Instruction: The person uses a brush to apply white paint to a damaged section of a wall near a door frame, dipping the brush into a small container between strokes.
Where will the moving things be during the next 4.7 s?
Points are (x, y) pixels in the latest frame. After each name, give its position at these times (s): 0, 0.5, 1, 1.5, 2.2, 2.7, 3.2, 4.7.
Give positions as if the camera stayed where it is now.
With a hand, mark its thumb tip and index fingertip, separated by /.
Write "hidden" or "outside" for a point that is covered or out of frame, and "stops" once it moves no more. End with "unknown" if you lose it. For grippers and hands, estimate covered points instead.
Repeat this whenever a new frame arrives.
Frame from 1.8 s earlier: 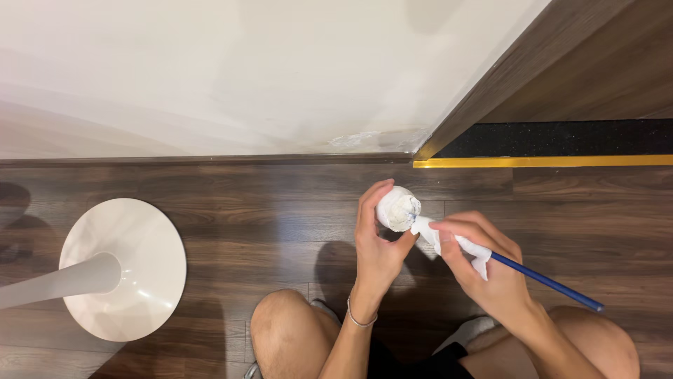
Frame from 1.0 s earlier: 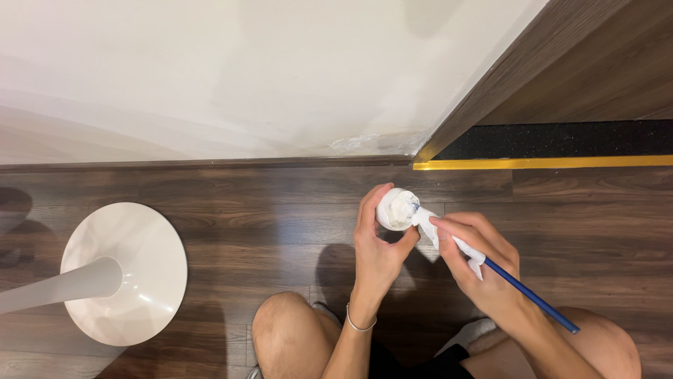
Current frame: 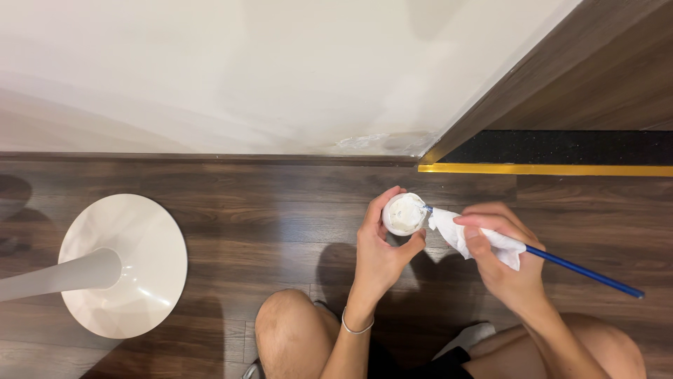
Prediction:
small white paint container: (404, 214) (397, 236) (345, 233) (363, 228) (365, 234) stops
blue paintbrush wrapped in white tissue: (517, 246) (570, 202) (492, 182) (468, 172) (468, 177) (462, 182) (453, 181) (448, 174)
left hand: (424, 232)/(400, 188) (423, 254)/(387, 209) (357, 255)/(347, 206) (375, 246)/(363, 204) (378, 254)/(365, 213) stops
right hand: (467, 228)/(461, 221) (557, 194)/(553, 186) (468, 173)/(475, 172) (446, 164)/(452, 161) (446, 166)/(453, 163) (441, 169)/(450, 168) (430, 172)/(438, 167) (425, 167)/(430, 162)

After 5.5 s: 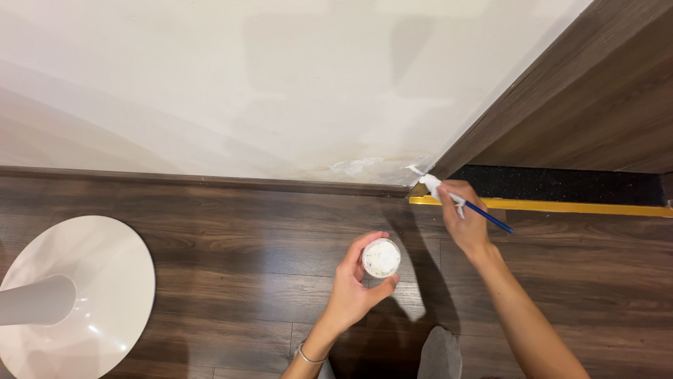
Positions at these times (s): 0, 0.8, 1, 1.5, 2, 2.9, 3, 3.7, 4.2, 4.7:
blue paintbrush wrapped in white tissue: (460, 200) (481, 197) (493, 207) (489, 209) (478, 207) (462, 208) (469, 204) (479, 204) (486, 207) (432, 210)
right hand: (439, 192)/(444, 189) (456, 187)/(465, 185) (468, 192)/(477, 189) (465, 195)/(473, 193) (457, 194)/(462, 192) (442, 200)/(449, 197) (448, 194)/(453, 190) (455, 193)/(465, 190) (465, 192)/(473, 191) (418, 206)/(421, 202)

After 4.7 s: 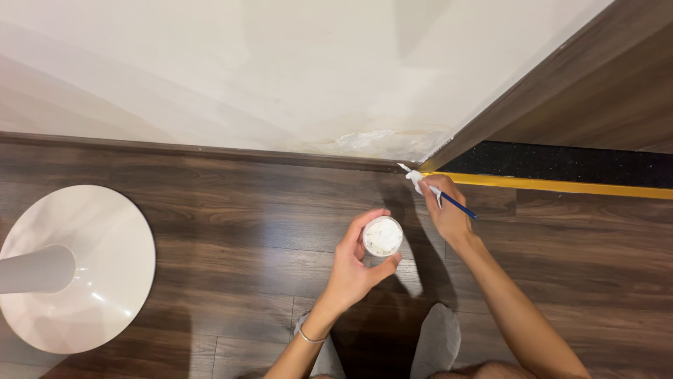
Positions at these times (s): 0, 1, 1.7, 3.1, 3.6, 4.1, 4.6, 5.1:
small white paint container: (383, 237) (380, 235) (377, 223) (375, 221) (375, 222) (376, 227) (376, 228) (376, 238)
blue paintbrush wrapped in white tissue: (436, 191) (497, 188) (467, 255) (473, 244) (469, 245) (465, 240) (474, 238) (469, 252)
left hand: (398, 258)/(383, 213) (396, 257)/(383, 212) (394, 240)/(375, 199) (390, 242)/(372, 201) (390, 242)/(372, 202) (387, 249)/(376, 202) (388, 252)/(375, 203) (383, 262)/(382, 211)
right hand: (422, 187)/(425, 182) (473, 172)/(484, 170) (428, 245)/(437, 237) (440, 237)/(441, 230) (434, 237)/(432, 229) (431, 236)/(430, 228) (443, 233)/(443, 230) (428, 246)/(428, 238)

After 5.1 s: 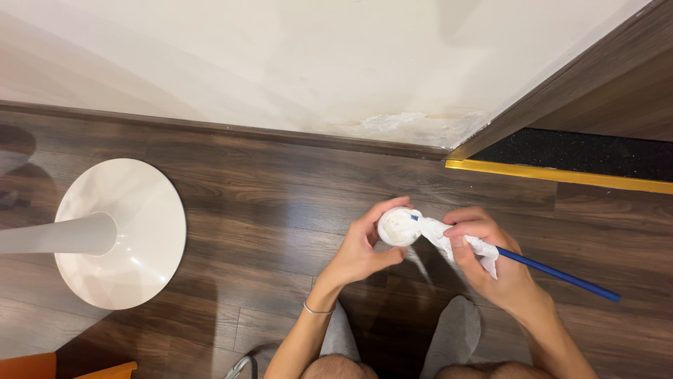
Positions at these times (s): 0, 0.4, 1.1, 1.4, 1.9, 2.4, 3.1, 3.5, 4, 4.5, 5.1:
small white paint container: (399, 227) (399, 243) (397, 228) (409, 235) stops
blue paintbrush wrapped in white tissue: (498, 252) (506, 249) (545, 224) (547, 185) (546, 170) (530, 160) (539, 159) stops
left hand: (403, 253)/(407, 201) (395, 268)/(415, 223) (402, 252)/(403, 204) (414, 260)/(418, 213) stops
right hand: (453, 241)/(454, 233) (459, 245)/(455, 239) (524, 215)/(517, 208) (522, 168)/(514, 164) (523, 153)/(515, 152) (504, 147)/(497, 148) (514, 147)/(504, 147) (517, 148)/(506, 148) (527, 146)/(514, 146) (545, 146)/(523, 148) (528, 147)/(513, 149)

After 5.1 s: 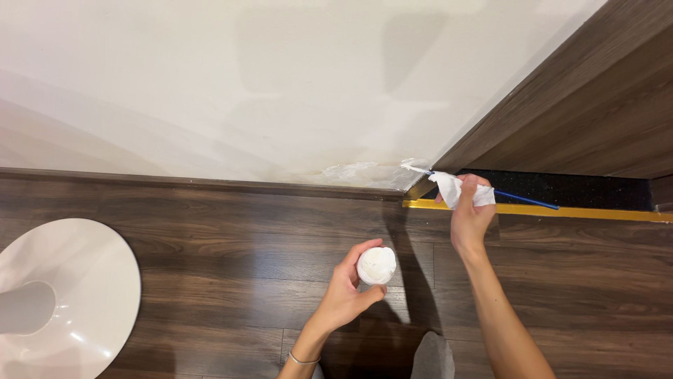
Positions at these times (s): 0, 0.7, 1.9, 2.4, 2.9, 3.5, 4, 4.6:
blue paintbrush wrapped in white tissue: (481, 187) (496, 201) (482, 190) (489, 194) (486, 191) (491, 203) (487, 199) (492, 202)
right hand: (470, 177)/(458, 180) (484, 187)/(475, 184) (463, 178)/(455, 177) (474, 182)/(466, 179) (469, 179)/(461, 176) (476, 186)/(469, 184) (468, 187)/(463, 182) (475, 191)/(469, 186)

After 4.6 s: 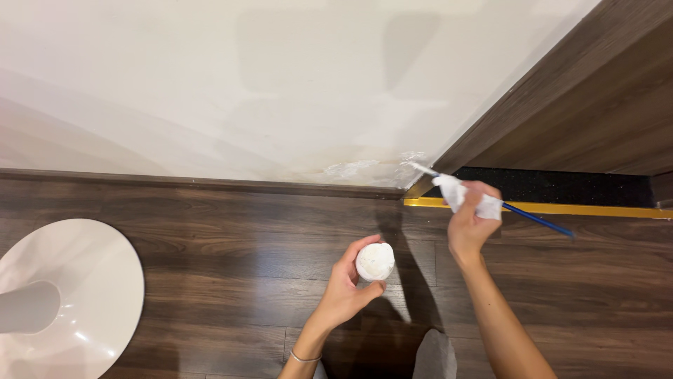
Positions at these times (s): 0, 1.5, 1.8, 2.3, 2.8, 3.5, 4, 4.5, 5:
blue paintbrush wrapped in white tissue: (490, 200) (490, 204) (480, 202) (472, 216) (473, 222) (488, 211) (484, 205) (466, 203) (458, 203)
right hand: (473, 188)/(468, 184) (473, 190)/(466, 185) (461, 187)/(455, 183) (455, 197)/(457, 192) (453, 202)/(455, 198) (468, 191)/(466, 187) (464, 188)/(461, 186) (447, 191)/(445, 189) (442, 192)/(443, 189)

